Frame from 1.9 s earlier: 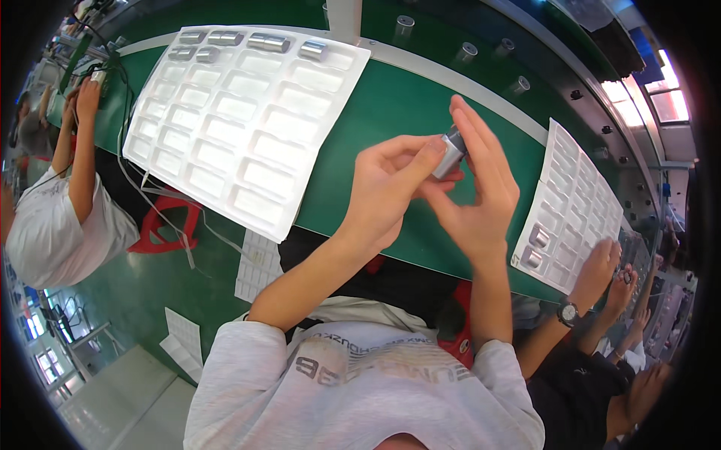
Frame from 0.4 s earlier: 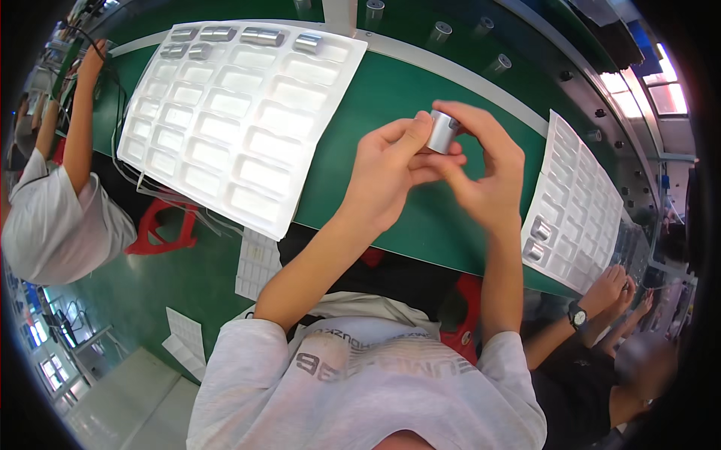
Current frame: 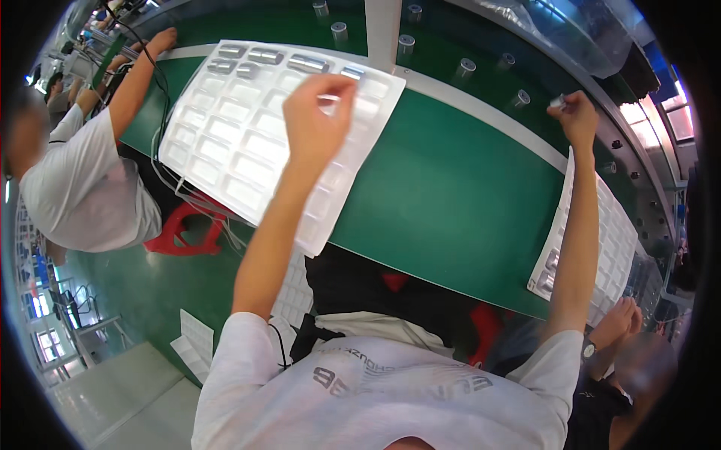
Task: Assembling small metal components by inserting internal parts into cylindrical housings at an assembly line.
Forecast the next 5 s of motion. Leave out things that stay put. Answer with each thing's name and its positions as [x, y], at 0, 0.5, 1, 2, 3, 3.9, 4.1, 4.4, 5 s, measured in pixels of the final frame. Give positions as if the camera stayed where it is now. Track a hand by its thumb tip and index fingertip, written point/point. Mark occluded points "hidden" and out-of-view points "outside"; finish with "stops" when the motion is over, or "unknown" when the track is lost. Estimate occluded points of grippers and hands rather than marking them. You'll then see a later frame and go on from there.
silver cylindrical housing: [558, 105] [578, 127] [597, 152] stops
silver cylindrical housing: [351, 74] [352, 70] [397, 115] [464, 168] [457, 166] [462, 201] [465, 209] [467, 205] [458, 201]
dark gray pronged insert: hidden [579, 104] [567, 94] [526, 161] [493, 175] [483, 202] [489, 211] [487, 204] [475, 197]
left hand: [353, 91]/[354, 85] [340, 80]/[351, 66] [389, 102]/[409, 98] [465, 174]/[473, 143] [447, 187]/[450, 149] [454, 214]/[470, 190] [458, 222]/[473, 194] [455, 219]/[472, 195] [456, 202]/[459, 171]
right hand: [553, 108]/[567, 102] [603, 130]/[605, 126] [567, 102]/[567, 91] [533, 170]/[538, 150] [496, 193]/[506, 169] [483, 219]/[490, 184] [487, 230]/[493, 195] [487, 219]/[491, 188] [480, 206]/[481, 185]

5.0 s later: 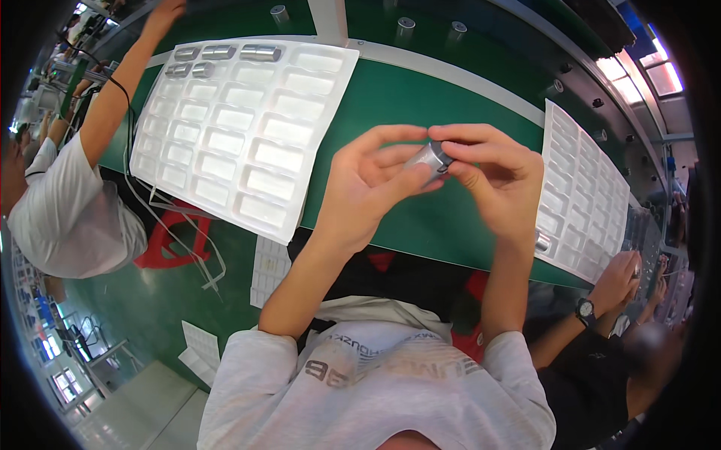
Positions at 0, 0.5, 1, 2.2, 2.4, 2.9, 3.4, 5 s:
silver cylindrical housing: [426, 164] [431, 171] [438, 182] [441, 195] [436, 197] [435, 195] [437, 192] [435, 182]
dark gray pronged insert: [442, 155] [438, 160] [445, 167] [445, 174] [448, 177] [447, 178] [462, 175] [444, 163]
left hand: [424, 165]/[424, 132] [432, 186]/[420, 159] [426, 179]/[421, 167] [429, 177]/[420, 163] [431, 177]/[422, 167] [432, 185]/[423, 170] [435, 187]/[416, 176] [428, 173]/[409, 156]
right hand: [451, 166]/[449, 142] [453, 166]/[444, 157] [429, 202]/[443, 145] [434, 195]/[433, 153] [454, 191]/[445, 160] [446, 195]/[445, 164] [462, 196]/[466, 167] [430, 176]/[442, 144]

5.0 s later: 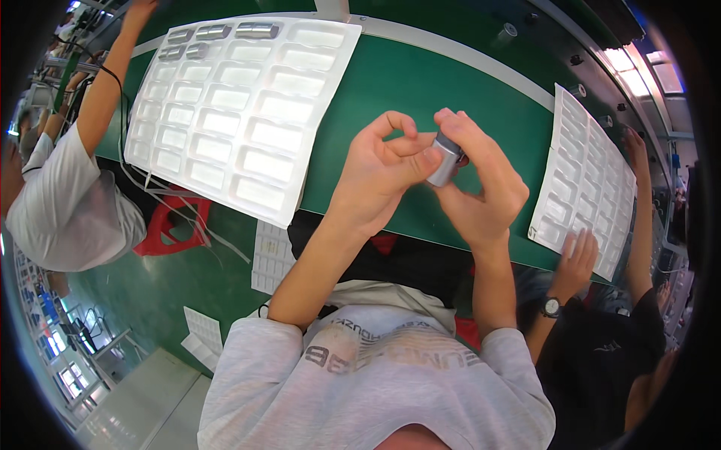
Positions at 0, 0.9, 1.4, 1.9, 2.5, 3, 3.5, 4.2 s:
silver cylindrical housing: [442, 163] [425, 155] [420, 161] [413, 169] hidden hidden hidden hidden
silver cylindrical housing: [196, 51] [196, 51] [196, 51] [196, 51] [196, 51] [196, 51] [193, 58] [403, 139]
left hand: [434, 153]/[413, 135] [434, 165]/[404, 147] [416, 154]/[392, 145] [417, 166]/[400, 140] [279, 156]/[275, 153] [203, 124]/[200, 120] [199, 63]/[195, 50] [415, 150]/[409, 128]
right hand: [435, 156]/[450, 123] [453, 161]/[455, 145] [420, 159]/[436, 129] [417, 193]/[418, 150] [520, 38]/[518, 26] [531, 20]/outside outside [506, 110]/[513, 91]

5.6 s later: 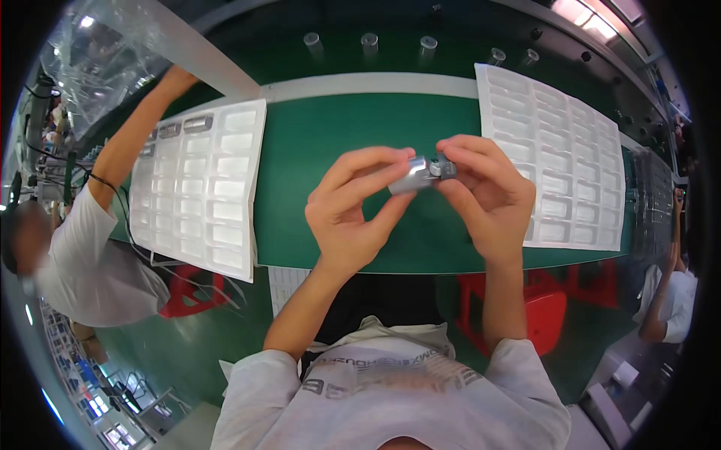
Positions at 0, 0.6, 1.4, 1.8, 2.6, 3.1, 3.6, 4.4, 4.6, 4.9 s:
silver cylindrical housing: [410, 175] [398, 171] [411, 164] [400, 156] [434, 23] hidden hidden hidden hidden hidden
silver cylindrical housing: [205, 123] [205, 123] [205, 123] [205, 123] [205, 123] [240, 143] [308, 181] [387, 188] [379, 190] [374, 190]
dark gray pronged insert: [443, 169] [420, 164] [419, 147] hidden hidden hidden hidden hidden hidden hidden
dark gray pronged insert: hidden hidden hidden hidden hidden hidden [408, 50] [418, 171] [403, 175] [399, 176]
left hand: [406, 192]/[407, 161] [405, 192]/[396, 157] [402, 184]/[385, 149] [398, 177]/[389, 151] [189, 146]/[190, 136] [200, 130]/[202, 114] [294, 181]/[306, 154] [389, 197]/[394, 162] [384, 195]/[391, 163] [378, 194]/[388, 166]
right hand: [443, 183]/[448, 148] [424, 180]/[422, 148] [392, 180]/[414, 127] [392, 170]/[399, 137] [432, 22]/[432, 11] [403, 11]/[407, 5] [400, 65]/[402, 42] [429, 185]/[428, 165] [416, 192]/[412, 170] [409, 188]/[406, 170]

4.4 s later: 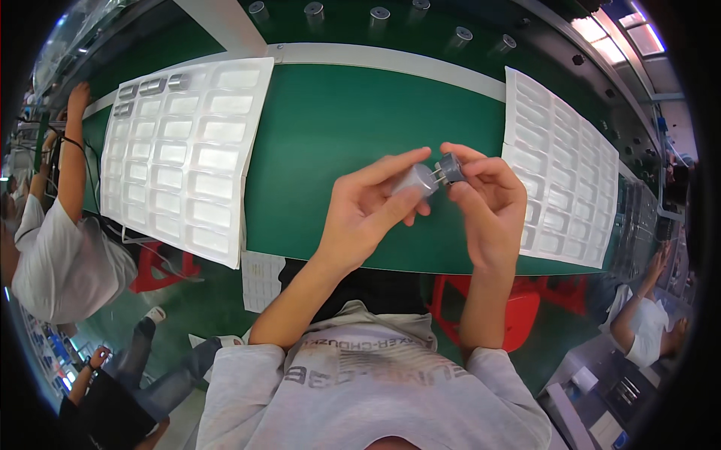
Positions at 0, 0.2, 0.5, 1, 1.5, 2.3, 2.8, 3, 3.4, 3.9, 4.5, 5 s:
silver cylindrical housing: [416, 183] [407, 184] [400, 182] [393, 188] [397, 199] [399, 194] [416, 176] [404, 172] [449, 30] hidden hidden hidden
silver cylindrical housing: [158, 84] [158, 84] [158, 84] [158, 84] [158, 84] [158, 84] [158, 84] [158, 84] [158, 84] [196, 96] [315, 141] [398, 171]
dark gray pronged insert: [449, 169] [432, 170] [428, 171] [434, 189] [420, 194] [420, 188] [429, 164] hidden hidden hidden hidden hidden
dark gray pronged insert: hidden hidden hidden hidden hidden hidden hidden hidden hidden hidden [478, 16] [438, 138]
left hand: [418, 193]/[422, 153] [413, 191]/[420, 154] [405, 188]/[415, 157] [403, 204]/[405, 162] [398, 203]/[411, 181] [401, 195]/[411, 175] [414, 181]/[422, 162] [408, 175]/[413, 154] [325, 113]/[312, 73] [159, 95]/[166, 80] [306, 147]/[319, 117] [386, 169]/[406, 141]
right hand: [459, 187]/[462, 165] [443, 191]/[445, 167] [437, 186]/[438, 166] [430, 201]/[438, 169] [429, 211]/[419, 193] [423, 203]/[426, 183] [417, 178]/[420, 140] [415, 173]/[404, 140] [454, 39]/[457, 14] [483, 5]/outside [485, 32]/[484, 6] [449, 160]/[460, 143]

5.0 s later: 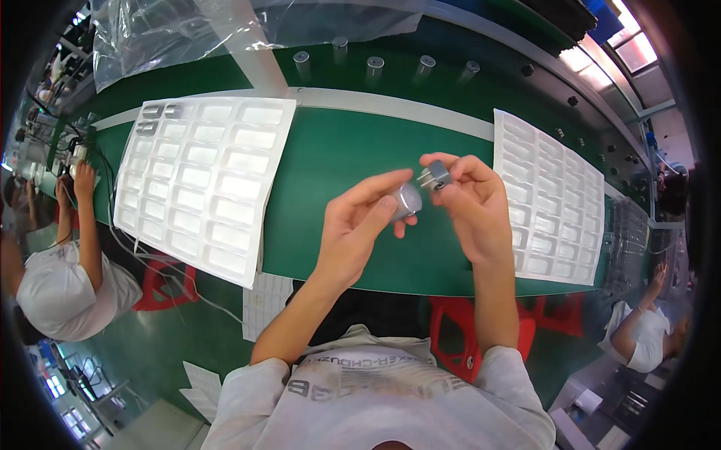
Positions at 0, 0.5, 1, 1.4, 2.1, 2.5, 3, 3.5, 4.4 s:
silver cylindrical housing: [403, 201] [391, 200] [397, 210] [395, 216] [396, 211] [398, 208] [403, 211] [406, 210] [409, 205]
dark gray pronged insert: [436, 174] [424, 193] [434, 199] [411, 211] [411, 201] [409, 201] hidden hidden hidden
left hand: [394, 200]/[409, 178] [389, 201]/[402, 178] [383, 205]/[394, 186] [386, 206]/[396, 196] [388, 204]/[395, 191] [388, 206]/[394, 191] [393, 202]/[398, 193] [398, 201]/[397, 192] [390, 193]/[393, 175]
right hand: [445, 192]/[453, 178] [429, 202]/[435, 172] [434, 212]/[439, 181] [422, 219]/[412, 202] [417, 213]/[418, 199] [413, 215]/[414, 197] [410, 210]/[404, 182] [413, 208]/[392, 163] [408, 201]/[404, 177]

